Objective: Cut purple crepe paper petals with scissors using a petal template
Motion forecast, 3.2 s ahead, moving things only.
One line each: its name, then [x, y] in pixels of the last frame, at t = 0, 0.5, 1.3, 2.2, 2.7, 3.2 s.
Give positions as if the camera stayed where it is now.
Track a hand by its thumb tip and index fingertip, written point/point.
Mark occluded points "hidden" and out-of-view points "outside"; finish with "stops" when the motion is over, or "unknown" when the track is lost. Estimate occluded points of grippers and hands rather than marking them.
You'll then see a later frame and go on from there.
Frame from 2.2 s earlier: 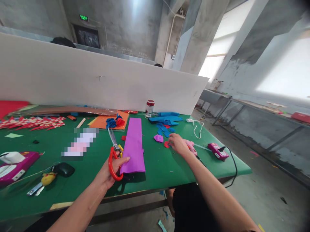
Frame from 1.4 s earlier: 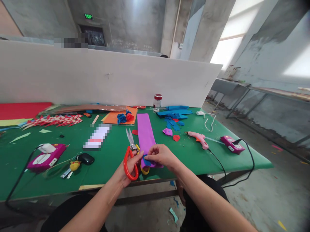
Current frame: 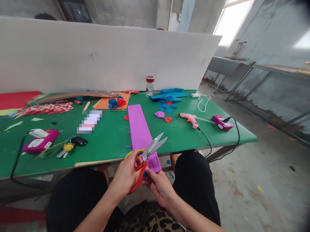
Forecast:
red and yellow handled scissors: [144, 157] [136, 154] [140, 149] [148, 152] stops
blue petal template: [145, 173] [136, 174] [144, 169] [148, 173] stops
left hand: [145, 166]/[145, 157] [138, 167]/[135, 163] [143, 161]/[139, 157] [145, 163]/[149, 153] [145, 164]/[147, 158] [145, 166]/[148, 157]
right hand: [145, 167]/[143, 165] [146, 166]/[144, 170] [157, 162]/[155, 168] [151, 168]/[148, 175] [149, 169]/[149, 176] [147, 171]/[148, 177]

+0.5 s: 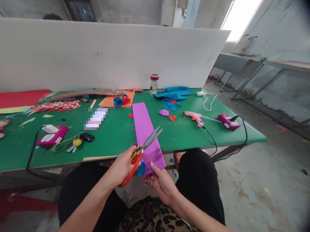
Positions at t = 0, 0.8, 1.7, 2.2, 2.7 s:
red and yellow handled scissors: [140, 150] [144, 145] [153, 149] stops
blue petal template: [141, 169] [148, 164] [152, 169] stops
left hand: [143, 162]/[139, 158] [147, 157]/[144, 153] [149, 159]/[153, 150] [150, 160]/[151, 154] [150, 162]/[152, 153]
right hand: [151, 162]/[148, 166] [162, 159]/[159, 164] [155, 164]/[153, 171] [154, 165]/[153, 172] [152, 167]/[152, 173]

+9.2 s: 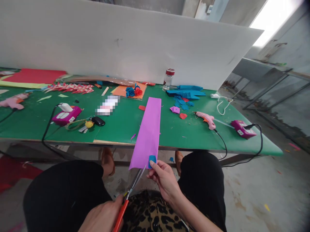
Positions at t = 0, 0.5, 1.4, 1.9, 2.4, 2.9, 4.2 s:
red and yellow handled scissors: hidden [127, 198] [137, 189] [138, 187] [139, 187] [139, 186] [136, 185]
blue petal template: [152, 161] [150, 163] [150, 164] [148, 167] [149, 166] [149, 165] [152, 167]
right hand: [151, 161]/[153, 168] [149, 163]/[151, 170] [150, 165]/[152, 169] [147, 169]/[150, 173] [147, 168]/[150, 172] [147, 167]/[150, 171] [152, 167]/[155, 171]

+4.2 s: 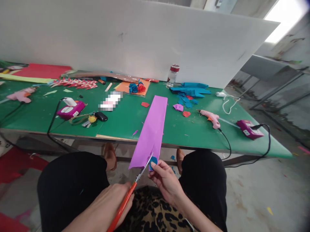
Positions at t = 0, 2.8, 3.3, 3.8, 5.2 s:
red and yellow handled scissors: [137, 180] hidden hidden [152, 119] [144, 102]
long purple crepe paper strip: [152, 131] [168, 128] [157, 98] stops
blue petal template: [153, 163] [166, 169] [166, 169] [201, 142] [153, 116]
small purple crepe paper petal piece: hidden hidden [167, 164] [201, 139] [152, 113]
right hand: [153, 163]/[156, 167] [165, 169]/[166, 170] [165, 169]/[168, 171] [201, 143]/[199, 143] [149, 116]/[152, 120]

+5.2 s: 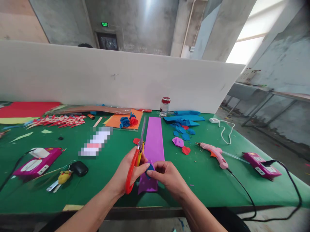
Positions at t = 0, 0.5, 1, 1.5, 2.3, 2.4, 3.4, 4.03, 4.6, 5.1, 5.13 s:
red and yellow handled scissors: [139, 149] [133, 148] [137, 154] [148, 165] [150, 166] [150, 166] [150, 166] [150, 166] [150, 168] [141, 160] [140, 158]
blue petal template: [150, 169] [151, 162] [163, 154] [169, 155] [170, 154] [169, 155] [169, 155] [169, 155] [169, 156] [166, 160] [164, 162]
small purple crepe paper petal piece: [149, 164] [148, 159] [164, 151] [171, 151] [172, 151] [171, 152] [171, 152] [171, 153] [173, 153] [167, 155] [165, 157]
left hand: [150, 163]/[145, 159] [149, 156]/[142, 153] [142, 165]/[142, 168] [134, 182]/[145, 174] [136, 181]/[146, 176] [137, 180]/[146, 175] [137, 180]/[146, 175] [138, 179]/[148, 175] [138, 181]/[148, 177] [145, 164]/[147, 163] [146, 163]/[147, 161]
right hand: [146, 173]/[150, 175] [151, 164]/[151, 161] [165, 153]/[166, 153] [169, 152]/[170, 153] [169, 152]/[171, 155] [168, 152]/[170, 155] [168, 153]/[170, 156] [169, 154]/[171, 157] [170, 154]/[172, 156] [167, 158]/[168, 158] [164, 160]/[166, 160]

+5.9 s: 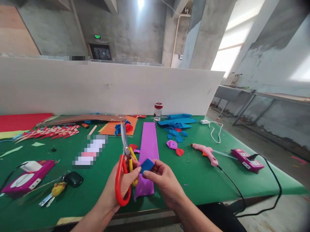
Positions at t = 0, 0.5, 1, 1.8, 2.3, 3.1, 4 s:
red and yellow handled scissors: [126, 158] [126, 156] [144, 171] [145, 172] [145, 172] [145, 174] [139, 172]
blue petal template: [147, 166] [150, 166] [165, 154] [164, 155] [165, 155] [165, 155] [163, 158]
small purple crepe paper petal piece: [143, 166] [147, 165] [165, 150] [162, 153] [163, 153] [163, 153] [164, 156]
left hand: [141, 164]/[137, 163] [140, 164]/[139, 163] [134, 187]/[141, 181] [130, 195]/[142, 185] [133, 190]/[143, 185] [132, 186]/[142, 186] [132, 182]/[138, 179]
right hand: [144, 172]/[145, 166] [150, 163]/[149, 164] [163, 155]/[163, 154] [162, 155]/[163, 155] [161, 156]/[162, 156] [162, 156]/[162, 155] [159, 159]/[160, 161]

